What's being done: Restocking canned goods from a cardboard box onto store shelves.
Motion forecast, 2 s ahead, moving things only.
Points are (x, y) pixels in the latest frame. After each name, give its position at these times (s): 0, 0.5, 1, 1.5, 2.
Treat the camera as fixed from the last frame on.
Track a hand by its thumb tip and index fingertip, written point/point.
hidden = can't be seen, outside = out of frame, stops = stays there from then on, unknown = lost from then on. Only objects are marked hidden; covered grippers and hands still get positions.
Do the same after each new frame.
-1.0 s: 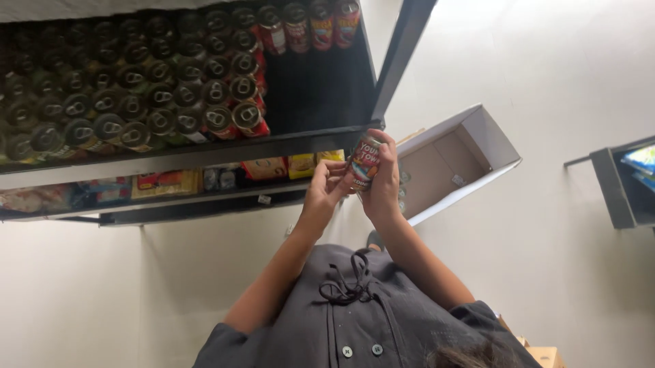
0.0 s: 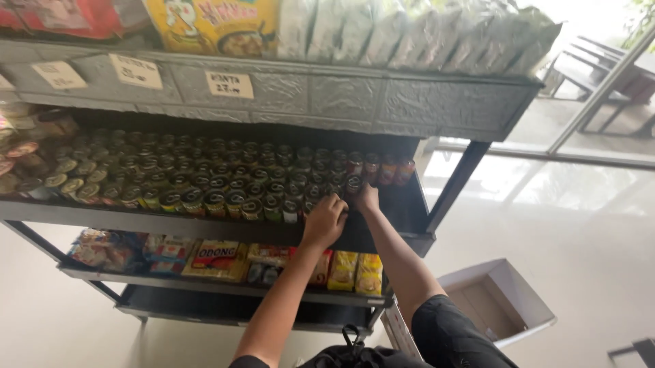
left hand: (345, 213)/(344, 208) (350, 216)/(350, 209) (398, 303)/(405, 296) (424, 343)/(430, 335) (441, 324)/(449, 314)
right hand: (343, 191)/(359, 182) (352, 194)/(355, 190) (431, 313)/(429, 310) outside/(465, 367) (488, 358)/(483, 353)

